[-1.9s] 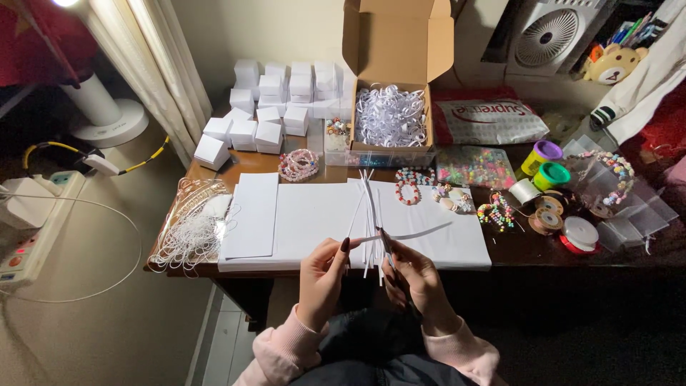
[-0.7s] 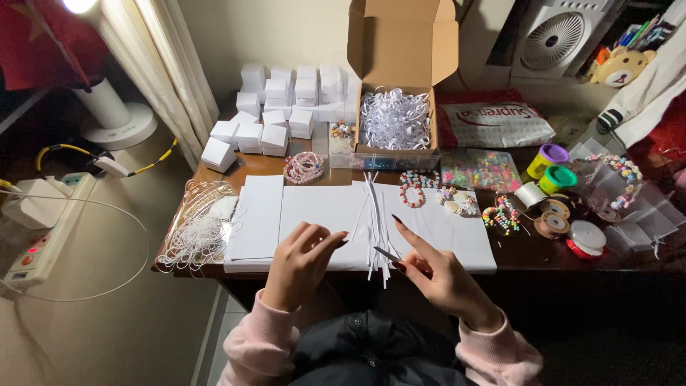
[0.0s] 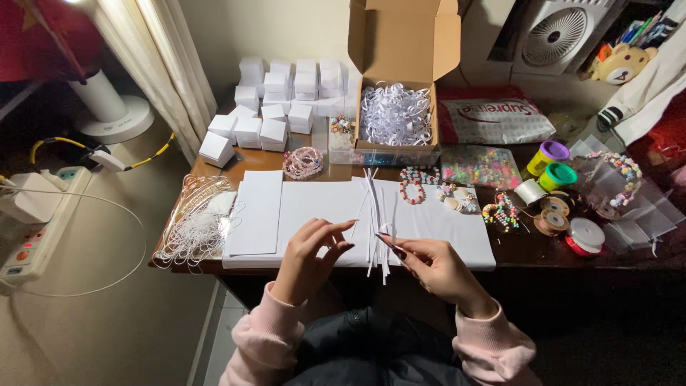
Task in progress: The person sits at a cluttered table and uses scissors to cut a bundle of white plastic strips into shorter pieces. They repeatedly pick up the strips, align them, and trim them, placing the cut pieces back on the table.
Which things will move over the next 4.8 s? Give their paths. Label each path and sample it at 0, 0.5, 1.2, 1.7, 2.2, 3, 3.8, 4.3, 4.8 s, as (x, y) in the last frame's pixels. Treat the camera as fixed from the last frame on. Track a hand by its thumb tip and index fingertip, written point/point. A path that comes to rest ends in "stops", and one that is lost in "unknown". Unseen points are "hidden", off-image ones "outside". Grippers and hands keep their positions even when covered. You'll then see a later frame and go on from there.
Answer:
dark scissors: (401, 254) (410, 272) (403, 266) (589, 244) (494, 188) (493, 47) hidden hidden hidden
thin white strip: (385, 231) (378, 249) (400, 239) (368, 229) (371, 104) hidden hidden hidden hidden
left hand: (354, 241)/(355, 225) (390, 256)/(379, 245) (379, 258)/(380, 256) (358, 235)/(356, 238) (380, 121)/(380, 117) (361, 181)/(359, 150) (386, 230)/(386, 205) (377, 229)/(376, 208) (386, 228)/(380, 204)
right hand: (400, 254)/(385, 242) (406, 261)/(385, 244) (400, 264)/(385, 246) (600, 224)/(607, 206) (495, 193)/(490, 180) (497, 56)/(490, 49) outside outside unknown

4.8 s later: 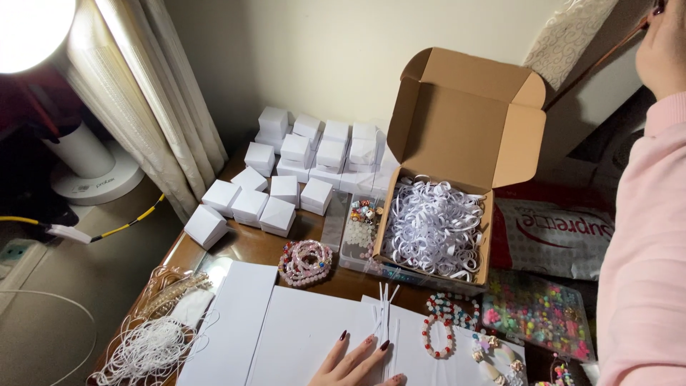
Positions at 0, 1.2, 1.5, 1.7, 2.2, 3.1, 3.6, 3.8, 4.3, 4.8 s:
dark scissors: hidden (479, 203) (501, 194) (468, 218) (494, 200) outside outside outside outside outside
thin white strip: hidden hidden hidden hidden hidden hidden hidden hidden outside (366, 381)
left hand: outside/(392, 355) outside/(402, 379) outside/(403, 380) outside/(402, 381) outside/(401, 381) outside outside outside outside (332, 383)/outside

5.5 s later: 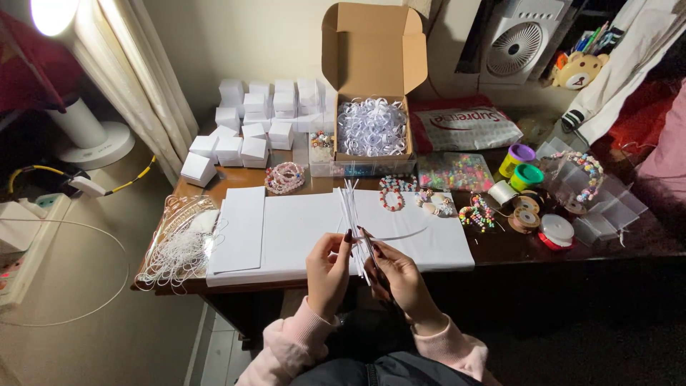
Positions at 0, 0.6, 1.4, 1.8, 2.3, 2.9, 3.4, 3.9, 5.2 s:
dark scissors: (375, 266) (443, 238) (384, 258) (384, 259) (385, 242) (380, 245) (466, 228) (441, 237) (399, 259)
thin white strip: (386, 239) (384, 227) (353, 241) (363, 246) (367, 231) (361, 237) (340, 216) (348, 107) hidden
left hand: (350, 236)/(354, 241) (317, 231)/(322, 237) (352, 229)/(344, 233) (365, 233)/(359, 230) (364, 239)/(353, 242) (346, 231)/(345, 231) (330, 212)/(331, 213) (348, 114)/(344, 114) (350, 218)/(350, 206)
right hand: (373, 252)/(361, 243) (447, 237)/(453, 218) (386, 260)/(372, 236) (386, 259)/(371, 249) (385, 241)/(376, 227) (381, 246)/(373, 228) (458, 231)/(467, 210) (440, 241)/(441, 224) (399, 257)/(393, 243)

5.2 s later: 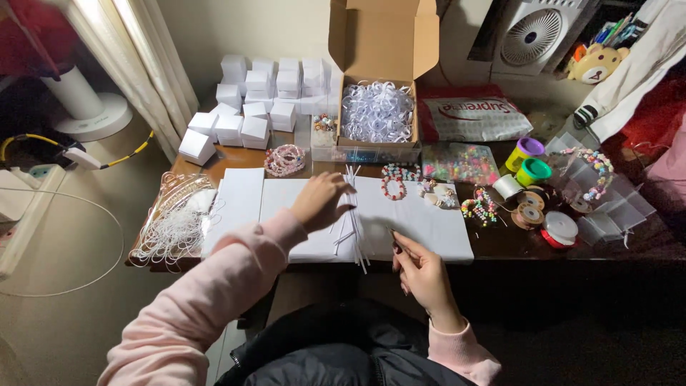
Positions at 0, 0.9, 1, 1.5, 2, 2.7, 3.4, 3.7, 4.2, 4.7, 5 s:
dark scissors: (398, 251) (392, 266) (390, 263) (380, 268) (407, 246) (419, 260) (397, 259) (393, 264) (414, 241) (460, 250) (434, 249)
thin white strip: hidden (362, 228) (361, 228) (381, 226) (377, 235) (365, 234) (376, 232) (380, 236) (382, 239) (360, 152) (358, 95)
left hand: (350, 207)/(351, 194) (351, 241)/(346, 237) (352, 245)/(346, 240) (362, 250)/(359, 242) (349, 252)/(346, 248) (351, 219)/(353, 221) (366, 240)/(363, 218) (371, 257)/(365, 255) (357, 261)/(354, 257) (353, 168)/(352, 171) (353, 115)/(359, 108)
right hand: (398, 249)/(392, 234) (391, 254)/(365, 244) (390, 252)/(365, 239) (379, 257)/(367, 236) (407, 249)/(401, 230) (416, 255)/(396, 236) (401, 257)/(383, 240) (396, 256)/(381, 236) (417, 247)/(411, 223) (461, 236)/(461, 214) (432, 242)/(428, 220)

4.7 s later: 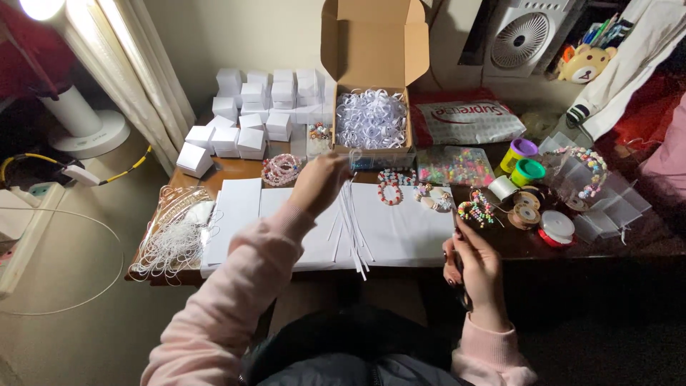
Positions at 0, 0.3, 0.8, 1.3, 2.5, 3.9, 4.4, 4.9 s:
dark scissors: (458, 252) (431, 252) (429, 258) (419, 260) (377, 278) (378, 272) (389, 248) (377, 255)
thin white strip: (355, 159) (352, 103) hidden hidden hidden hidden hidden hidden
thin white strip: hidden hidden hidden hidden (408, 267) (357, 253) (382, 230) (364, 228)
left hand: (349, 174)/(348, 177) (348, 123)/(353, 116) (336, 217)/(338, 196) (365, 280)/(365, 268) (350, 254)/(361, 248) (357, 242)/(351, 241) (362, 251)/(343, 230) (368, 240)/(372, 253)
right hand: (458, 237)/(457, 216) (429, 245)/(424, 223) (426, 251)/(417, 233) (418, 255)/(408, 238) (378, 270)/(361, 247) (377, 272)/(364, 249) (388, 250)/(375, 234) (379, 258)/(375, 234)

